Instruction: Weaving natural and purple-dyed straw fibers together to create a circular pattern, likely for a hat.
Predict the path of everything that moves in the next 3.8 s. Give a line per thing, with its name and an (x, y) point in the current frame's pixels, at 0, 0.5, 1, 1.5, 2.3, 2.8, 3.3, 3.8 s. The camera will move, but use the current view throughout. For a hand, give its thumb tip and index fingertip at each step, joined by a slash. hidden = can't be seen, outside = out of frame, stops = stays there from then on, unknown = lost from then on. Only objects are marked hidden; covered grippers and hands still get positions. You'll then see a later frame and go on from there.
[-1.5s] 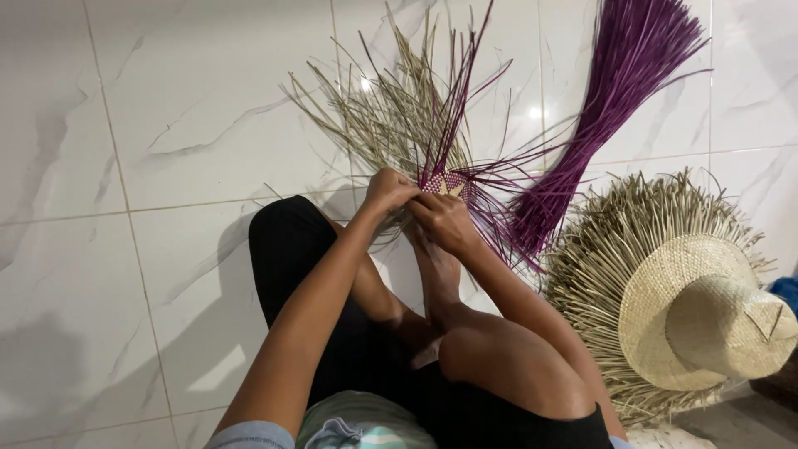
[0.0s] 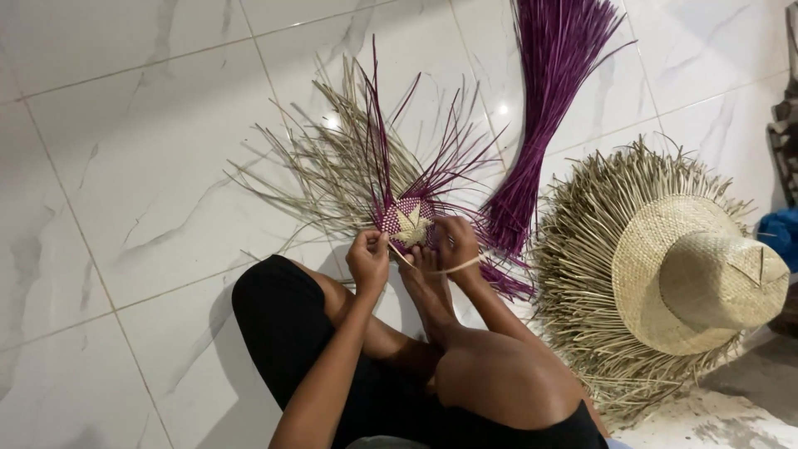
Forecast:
left hand: (388, 234)/(382, 238) (386, 237)/(381, 238) (386, 237)/(381, 239) (385, 238)/(380, 239) (412, 244)/(411, 228) (418, 249)/(410, 226) (419, 249)/(413, 226) (425, 251)/(413, 226)
right hand: (440, 225)/(434, 218) (420, 251)/(419, 223) (421, 247)/(419, 218) (422, 255)/(419, 224) (453, 223)/(445, 218) (446, 228)/(445, 227) stops

